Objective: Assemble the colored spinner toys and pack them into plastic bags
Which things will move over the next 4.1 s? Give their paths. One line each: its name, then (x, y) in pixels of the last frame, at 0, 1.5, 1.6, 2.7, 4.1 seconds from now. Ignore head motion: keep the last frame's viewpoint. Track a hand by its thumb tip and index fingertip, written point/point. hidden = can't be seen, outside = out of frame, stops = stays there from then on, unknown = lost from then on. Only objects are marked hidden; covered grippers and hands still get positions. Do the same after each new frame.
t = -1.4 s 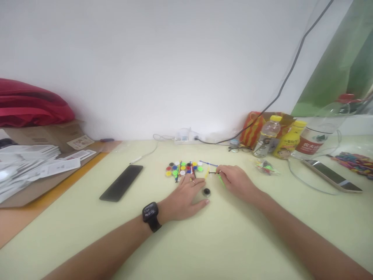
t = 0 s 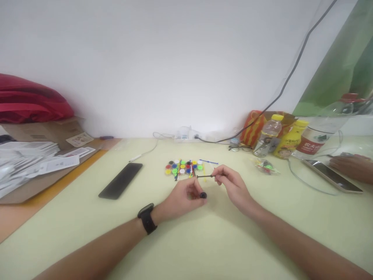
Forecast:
black plastic stick: (206, 177) (202, 190) (204, 184) (201, 180) (195, 180)
black plastic disc: (203, 195) hidden hidden (200, 182) (195, 182)
left hand: (209, 201)/(202, 196) (204, 186)/(201, 186) (203, 184)/(200, 181) (199, 178)/(200, 179) (197, 175)/(199, 179)
right hand: (217, 177)/(214, 177) (210, 182)/(208, 172) (213, 179)/(214, 161) (211, 183)/(211, 160) (209, 189)/(208, 184)

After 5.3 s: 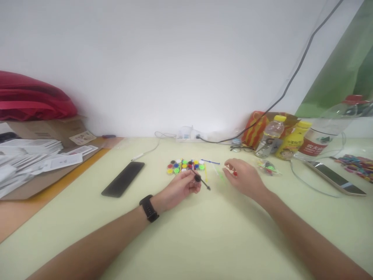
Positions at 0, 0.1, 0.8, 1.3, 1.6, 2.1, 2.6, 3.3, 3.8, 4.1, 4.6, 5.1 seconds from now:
black plastic stick: (201, 180) (199, 181) (199, 180) (202, 186) (204, 190) (202, 184) (228, 171) (232, 172) stops
black plastic disc: (198, 178) (198, 178) (199, 181) (200, 183) (204, 187) (203, 191) hidden hidden hidden hidden hidden hidden
left hand: (198, 173)/(197, 178) (198, 173)/(197, 178) (200, 178)/(199, 181) (202, 178)/(200, 185) (204, 181)/(202, 189) (208, 186)/(209, 192) (210, 194)/(211, 192) (207, 197)/(211, 199) (202, 194)/(205, 184) (202, 193)/(204, 185) (201, 193)/(204, 184) (207, 208)/(210, 209)
right hand: (227, 171)/(227, 169) (222, 174)/(220, 170) (212, 185)/(216, 194) (209, 185)/(214, 190) (206, 194)/(212, 199) (209, 191)/(210, 196) (229, 172)/(224, 163) (221, 179)/(211, 173) (214, 185)/(209, 182) (224, 180)/(217, 173) (230, 180)/(221, 175) (228, 175)/(226, 179)

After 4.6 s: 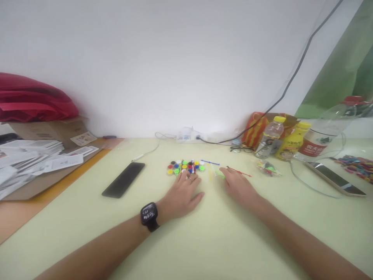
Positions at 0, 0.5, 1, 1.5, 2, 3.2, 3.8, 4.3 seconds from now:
green plastic stick: (221, 176) hidden hidden hidden (209, 174) (207, 186) (205, 189) (209, 184)
green plastic disc: (202, 168) (202, 168) (202, 168) (202, 168) (202, 168) (204, 186) (202, 194) (202, 192)
left hand: (202, 194)/(204, 185) (208, 209)/(211, 209) (208, 208)/(213, 205) (209, 208)/(213, 205) (209, 208)/(213, 205) (206, 199)/(206, 187) (205, 199)/(207, 183) (201, 185)/(201, 193)
right hand: (231, 180)/(221, 176) (228, 176)/(226, 180) (222, 179)/(213, 179) (216, 179)/(209, 181) (216, 180)/(211, 180) (212, 187)/(226, 196) (208, 195)/(214, 199) (209, 183)/(209, 185)

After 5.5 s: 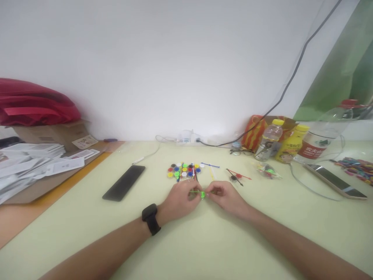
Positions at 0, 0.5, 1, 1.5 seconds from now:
left hand: (199, 194)/(202, 195) (200, 195)/(201, 198) (197, 183)/(199, 183) (195, 179)/(197, 182)
right hand: (207, 195)/(206, 197) (212, 196)/(207, 202) (209, 186)/(207, 184) (215, 175)/(215, 184)

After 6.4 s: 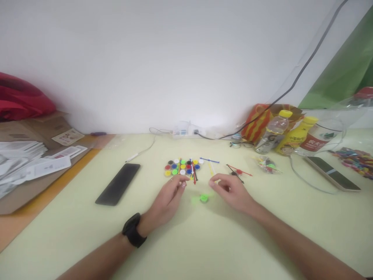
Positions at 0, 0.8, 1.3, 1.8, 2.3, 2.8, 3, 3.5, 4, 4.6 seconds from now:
green plastic stick: (203, 198) (205, 200) (200, 196) (194, 202) (195, 202) (199, 199) (199, 197) (228, 180) (236, 174) (242, 179)
green plastic disc: (204, 199) (204, 199) (204, 197) (197, 201) (198, 197) (199, 199) (199, 201) (227, 179) (234, 173) (238, 175)
left hand: (184, 184)/(189, 182) (188, 189)/(192, 187) (188, 188)/(192, 188) (196, 194)/(201, 192) (196, 196)/(197, 192) (197, 198)/(198, 195) (198, 200)/(199, 198) (199, 198)/(199, 198) (200, 200)/(198, 203) (198, 202)/(198, 205)
right hand: (210, 184)/(210, 186) (208, 197)/(204, 193) (207, 200)/(203, 200) (204, 201)/(193, 202) (209, 195)/(206, 174) (201, 202)/(203, 200) (201, 204)/(203, 203) (226, 182)/(228, 184) (234, 174)/(232, 172) (229, 174)/(224, 170)

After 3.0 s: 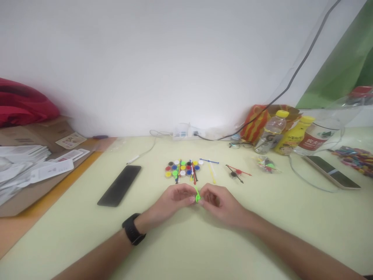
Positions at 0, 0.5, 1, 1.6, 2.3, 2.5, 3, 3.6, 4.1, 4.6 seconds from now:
green plastic stick: (198, 194) (226, 177) (232, 172) (236, 175) stops
green plastic disc: (198, 198) (226, 177) (232, 172) (235, 174) stops
yellow plastic stick: (213, 177) (213, 177) (213, 177) (213, 177) (213, 176) (212, 176) (212, 176) (213, 175) (213, 174) (214, 165)
left hand: (197, 199)/(199, 197) (198, 197)/(198, 197) (199, 200)/(198, 202) (198, 202)/(198, 204) stops
right hand: (201, 204)/(203, 203) (225, 182)/(227, 184) (233, 174)/(231, 172) (229, 174)/(224, 170) (215, 181)/(214, 185) (217, 179)/(215, 183) (217, 179)/(210, 177) (218, 176)/(214, 179) (217, 175)/(210, 171) (220, 170)/(215, 168)

